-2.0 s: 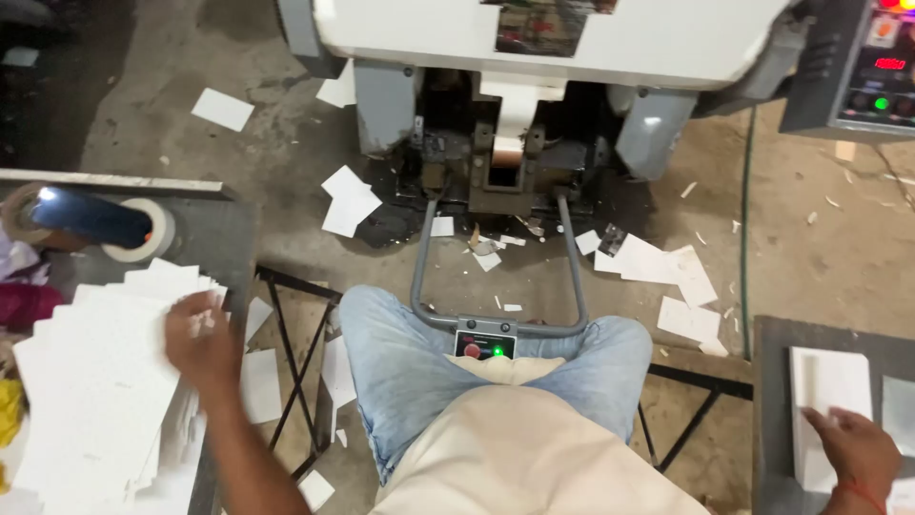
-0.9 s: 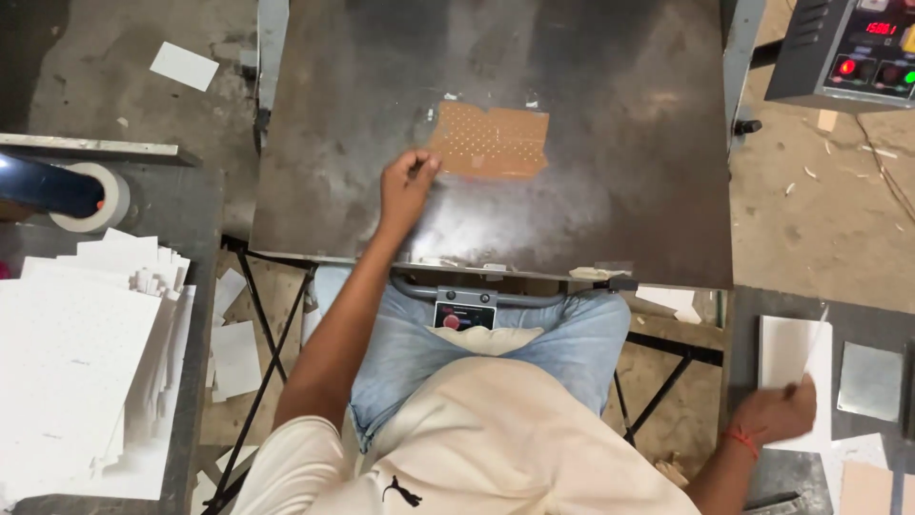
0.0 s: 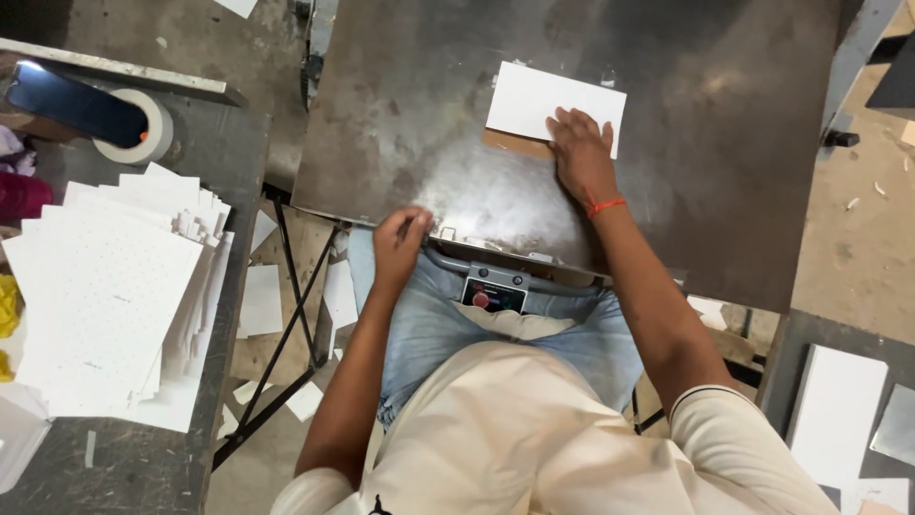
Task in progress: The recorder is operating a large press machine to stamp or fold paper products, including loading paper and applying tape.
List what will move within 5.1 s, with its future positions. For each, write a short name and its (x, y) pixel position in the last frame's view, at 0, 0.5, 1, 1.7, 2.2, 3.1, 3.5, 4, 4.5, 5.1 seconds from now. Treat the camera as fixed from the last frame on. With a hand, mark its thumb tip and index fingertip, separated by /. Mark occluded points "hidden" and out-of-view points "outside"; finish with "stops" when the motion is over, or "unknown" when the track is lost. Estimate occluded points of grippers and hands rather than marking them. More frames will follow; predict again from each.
white paper sheet: (556, 110) (549, 101) (553, 97) outside hidden hidden hidden hidden hidden hidden
white paper sheet: hidden hidden hidden hidden (831, 419) (831, 419) (831, 419) (863, 411) hidden hidden
white tape roll: (133, 126) (133, 126) (133, 126) (133, 126) (133, 126) (133, 126) (133, 126) (133, 126) (122, 126) (110, 126)
left hand: (422, 216)/(427, 215) (108, 326)/(110, 313) (60, 332)/(81, 326) (84, 328)/(87, 330) (204, 270)/(196, 272) (480, 281)/(477, 260) (486, 288)/(462, 274) (489, 285)/(477, 272) (313, 265)/(318, 253) (104, 157)/(114, 140)
right hand: (555, 143)/(550, 121) (546, 128)/(546, 115) (537, 134)/(558, 108) (648, 105)/(646, 87) (775, 383)/(827, 414) (787, 406)/(819, 421) (801, 409)/(828, 419) (826, 418)/(838, 422) (730, 281)/(734, 273) (251, 182)/(246, 179)

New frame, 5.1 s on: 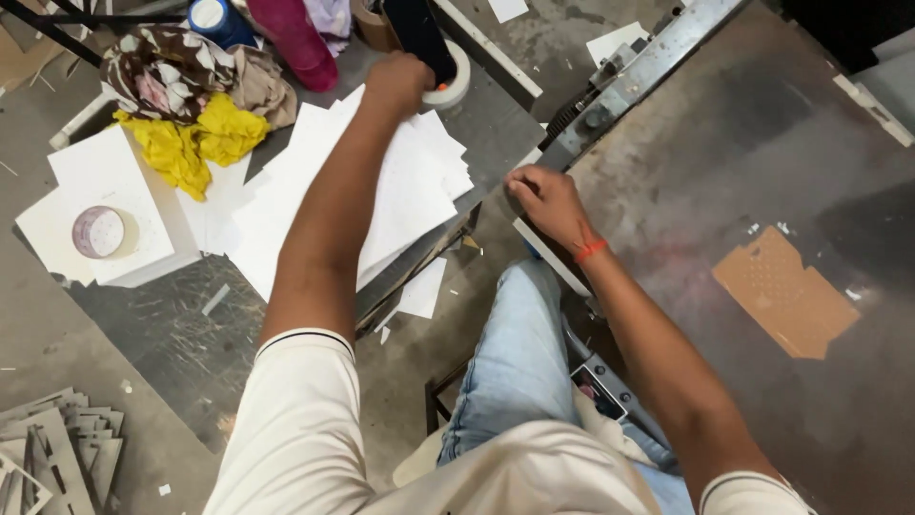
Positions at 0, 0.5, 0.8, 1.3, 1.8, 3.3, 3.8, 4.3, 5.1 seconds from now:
white tape roll: (440, 76) (443, 71) (444, 68) (442, 74) (439, 88) (440, 74) (470, 88) stops
small white piece of tape: hidden hidden hidden hidden hidden (445, 112) (684, 221) (698, 386) (757, 380)
left hand: (415, 92)/(430, 85) (440, 106)/(440, 87) (441, 106)/(441, 84) (438, 113)/(437, 96) (440, 125)/(434, 105) (436, 107)/(438, 89) (552, 128)/(557, 117) (702, 384)/(691, 378) (749, 375)/(744, 373)
right hand: (515, 184)/(510, 179) (474, 112)/(466, 99) (467, 104)/(462, 90) (458, 111)/(458, 99) (443, 118)/(454, 115) (446, 118)/(449, 111) (707, 238)/(697, 234) (708, 388)/(706, 390) (770, 392)/(766, 391)

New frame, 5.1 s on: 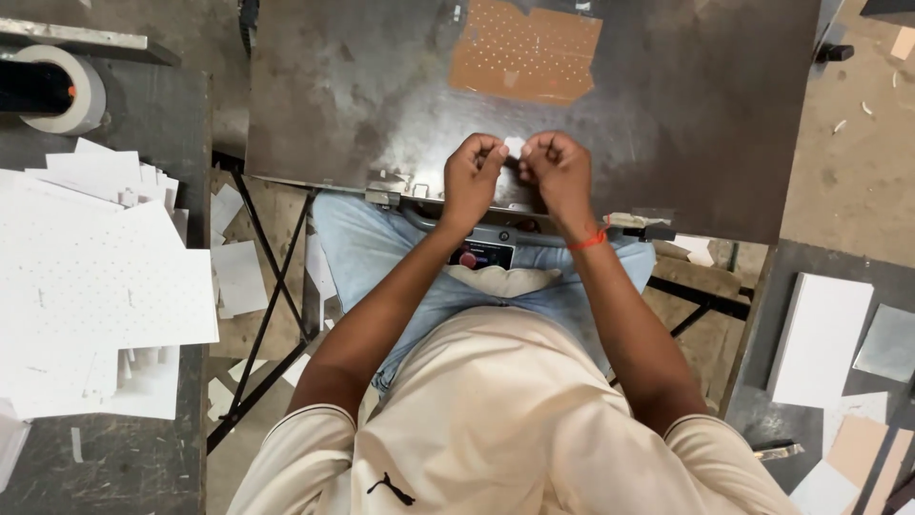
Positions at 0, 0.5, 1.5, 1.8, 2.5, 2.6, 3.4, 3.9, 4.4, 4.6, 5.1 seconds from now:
small white piece of tape: (515, 146) (529, 74) (522, 80) (525, 80) (512, 77) (517, 79) (517, 73) (518, 80) stops
left hand: (505, 147)/(503, 148) (466, 114)/(458, 82) (470, 113)/(468, 90) (469, 113)/(468, 90) (478, 100)/(479, 77) (496, 99)/(498, 69) (506, 107)/(498, 72) (478, 106)/(478, 86) stops
right hand: (528, 147)/(526, 149) (539, 67)/(546, 74) (520, 75)/(535, 83) (538, 72)/(552, 80) (514, 82)/(554, 69) (519, 83)/(551, 77) (526, 86)/(550, 72) (532, 84)/(530, 79) (530, 83)/(529, 82) (531, 77)/(527, 76) (528, 91)/(525, 86)

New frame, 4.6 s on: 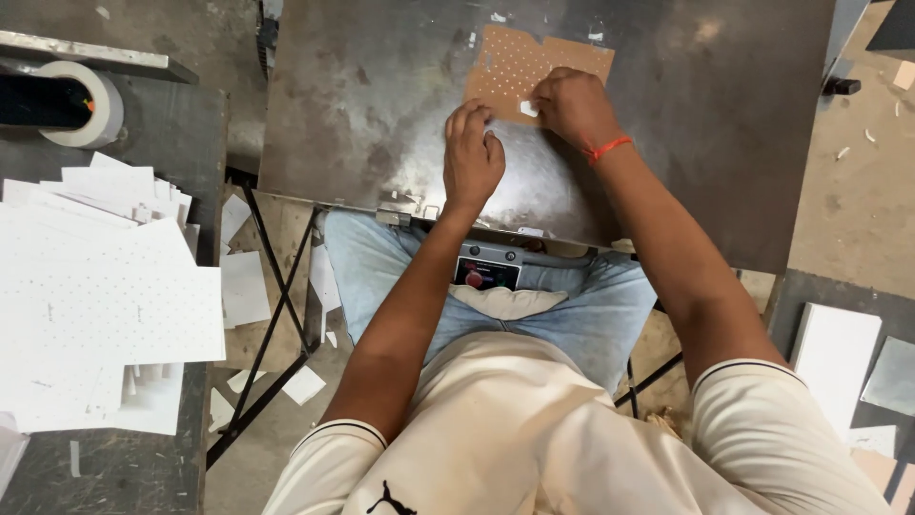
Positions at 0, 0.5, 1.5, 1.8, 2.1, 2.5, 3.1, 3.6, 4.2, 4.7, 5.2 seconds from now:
white paper sheet: (838, 363) (838, 363) (838, 363) (838, 363) (838, 363) (838, 363) (877, 365) (553, 86) (547, 62) (546, 56) (552, 54)
small white piece of tape: (528, 107) (526, 111) (690, 64) (690, 64) hidden hidden hidden hidden hidden hidden hidden
left hand: (487, 135)/(488, 113) (489, 138)/(491, 118) (193, 355)/(115, 332) (157, 368)/(80, 361) (178, 331)/(156, 323) (481, 305)/(483, 299) (506, 275)/(492, 268) (499, 275)/(495, 247) (497, 276)/(498, 247) (497, 269)/(499, 240) (515, 275)/(512, 252)
right hand: (541, 103)/(537, 101) (537, 118)/(535, 113) (777, 340)/(837, 368) (703, 125)/(698, 116) (857, 96)/(899, 99) (766, 361)/(818, 379) (854, 386)/(864, 363) (566, 131)/(544, 103) (543, 106)/(532, 87) (531, 94)/(556, 67) (546, 72)/(561, 54)

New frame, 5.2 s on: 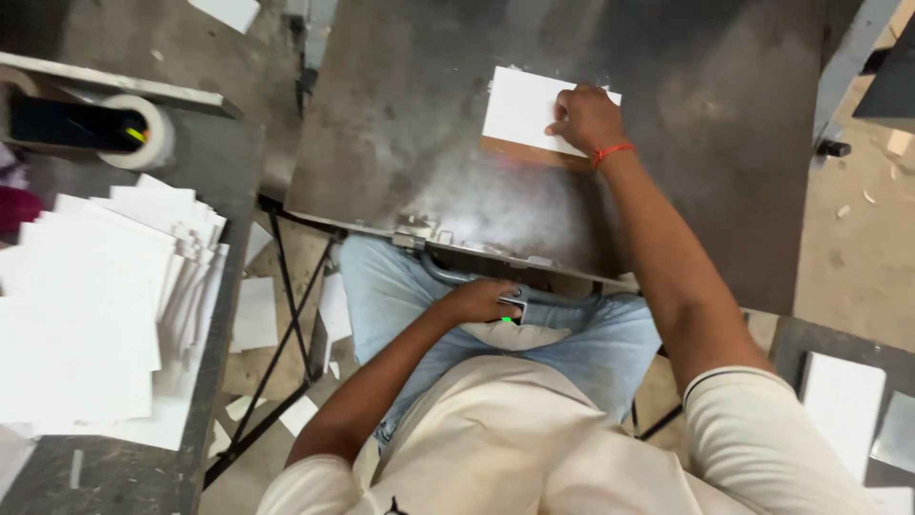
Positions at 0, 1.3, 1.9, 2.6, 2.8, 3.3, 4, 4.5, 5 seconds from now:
white paper sheet: (552, 113) hidden hidden (538, 132) (537, 125) (335, 123) (72, 345) stops
white paper sheet: (841, 408) (841, 408) (841, 435) (871, 375) (762, 268) (690, 200) (688, 196) (678, 148) (543, 127)
left hand: (515, 314)/(513, 292) (290, 276)/(261, 266) (273, 277)/(252, 265) (503, 131)/(464, 112) (494, 129)/(457, 110) (289, 188)/(269, 180) (114, 369)/(94, 365) (516, 313)/(517, 292) (497, 318)/(505, 285)
right hand: (547, 129)/(561, 114) (789, 426)/(825, 430) (798, 427)/(824, 443) (843, 405)/(836, 389) (771, 311)/(762, 298) (647, 225)/(680, 210) (652, 210)/(692, 194) (679, 187)/(673, 177) (546, 162)/(531, 143)

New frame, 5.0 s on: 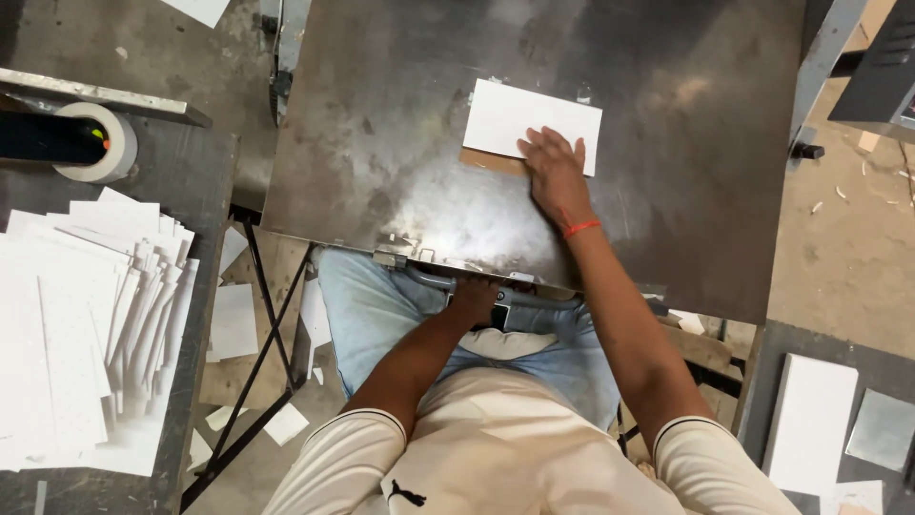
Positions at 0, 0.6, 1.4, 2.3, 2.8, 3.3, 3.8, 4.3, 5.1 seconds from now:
white paper sheet: (532, 127) (532, 125) hidden hidden hidden (534, 127) (522, 131) (533, 134) (308, 114)
white paper sheet: (814, 425) (814, 425) (814, 425) (814, 425) (814, 425) (804, 425) (804, 429) (620, 191) (549, 152)
left hand: (488, 318)/(495, 285) (492, 320)/(496, 282) (287, 337)/(286, 323) (442, 279)/(442, 264) (450, 281)/(451, 272) (469, 152)/(470, 155) (483, 134)/(450, 114) (350, 165)/(342, 166) (268, 196)/(252, 185)

